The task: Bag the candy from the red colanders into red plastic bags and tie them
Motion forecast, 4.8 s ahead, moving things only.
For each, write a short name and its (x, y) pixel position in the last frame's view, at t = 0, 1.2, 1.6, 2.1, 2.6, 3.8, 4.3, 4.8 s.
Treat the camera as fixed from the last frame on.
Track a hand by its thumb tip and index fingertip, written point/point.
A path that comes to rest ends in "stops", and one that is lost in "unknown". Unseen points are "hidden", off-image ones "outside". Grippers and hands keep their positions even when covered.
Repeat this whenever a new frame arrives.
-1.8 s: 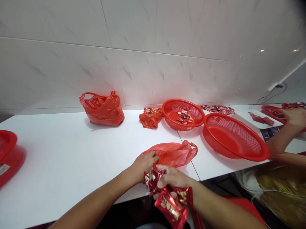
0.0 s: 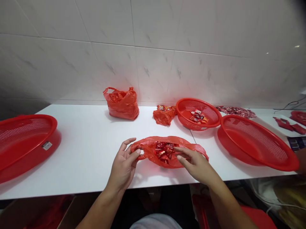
red plastic bag: (167, 153) (159, 160) (159, 156) (154, 153) (155, 152) hidden hidden hidden
left hand: (142, 149)/(135, 140) (167, 133)/(170, 131) (154, 134)/(154, 132) (158, 131)/(164, 136) (145, 136)/(146, 138) unknown
right hand: (177, 157)/(174, 149) (148, 142)/(151, 137) (158, 120)/(154, 132) (161, 138)/(155, 139) (176, 147)/(173, 148) (154, 138)/(154, 138) (155, 136)/(156, 139) (156, 134)/(156, 136)

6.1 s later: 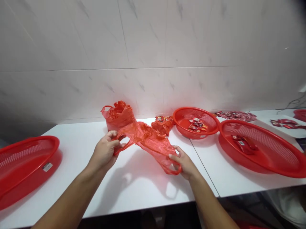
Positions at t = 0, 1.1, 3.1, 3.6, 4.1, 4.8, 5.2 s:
red plastic bag: (149, 142) (201, 160) (196, 189) (199, 183) (191, 163) (188, 160) (184, 163)
handful of red wrapped candy: (245, 144) (245, 144) hidden hidden (192, 170) (183, 162) (181, 164)
left hand: (123, 145)/(117, 136) (183, 168)/(183, 168) (184, 205)/(186, 177) (182, 193)/(185, 167) (185, 177)/(186, 173) (183, 174)/(179, 156) (167, 148)/(165, 154)
right hand: (168, 154)/(171, 148) (220, 169)/(218, 159) unknown

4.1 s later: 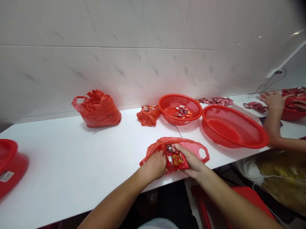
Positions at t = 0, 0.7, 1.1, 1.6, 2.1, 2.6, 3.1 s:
red plastic bag: (176, 151) (173, 150) (168, 154) (168, 156) (159, 146) (153, 159) (143, 165)
handful of red wrapped candy: (176, 158) (167, 152) (165, 155) (164, 156) (162, 154) hidden hidden
left hand: (170, 165)/(172, 161) (168, 164)/(164, 146) (150, 141)/(149, 147) (145, 145)/(148, 140) (131, 125)/(129, 118) (155, 136)/(160, 134) (142, 141)/(141, 141)

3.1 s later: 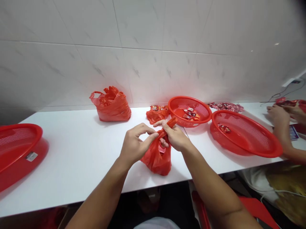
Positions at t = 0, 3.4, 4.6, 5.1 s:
red plastic bag: hidden (143, 123) (139, 143) (149, 145)
left hand: (157, 135)/(156, 135) (135, 114)/(132, 124) (130, 143)/(122, 144) unknown
right hand: (160, 121)/(156, 132) (148, 128)/(146, 127) (147, 134)/(151, 122) (168, 141)/(167, 133)

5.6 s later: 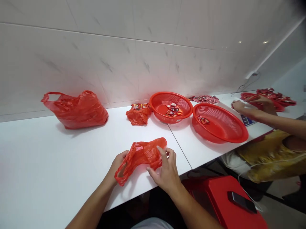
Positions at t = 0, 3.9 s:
red plastic bag: (142, 156) (148, 162)
handful of red wrapped candy: (204, 120) (144, 156)
left hand: (138, 159)/(135, 161) (127, 172)/(134, 166)
right hand: (152, 167)/(157, 148) (142, 165)/(146, 152)

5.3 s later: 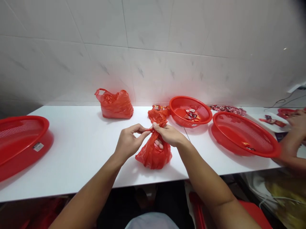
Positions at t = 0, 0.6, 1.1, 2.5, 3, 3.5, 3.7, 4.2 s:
red plastic bag: (154, 151) (151, 151) (148, 150) hidden hidden hidden hidden hidden
red plastic bag: hidden hidden hidden hidden hidden hidden (110, 85) (150, 125)
left hand: (150, 131)/(148, 132) (156, 141)/(159, 135) (139, 134)/(138, 140) (59, 167)/(60, 163) unknown
right hand: (150, 122)/(151, 136) (155, 137)/(151, 136) (162, 137)/(167, 141) (144, 137)/(145, 140) (148, 133)/(149, 137) (148, 134)/(149, 137) (149, 133)/(150, 136) (160, 123)/(152, 124)

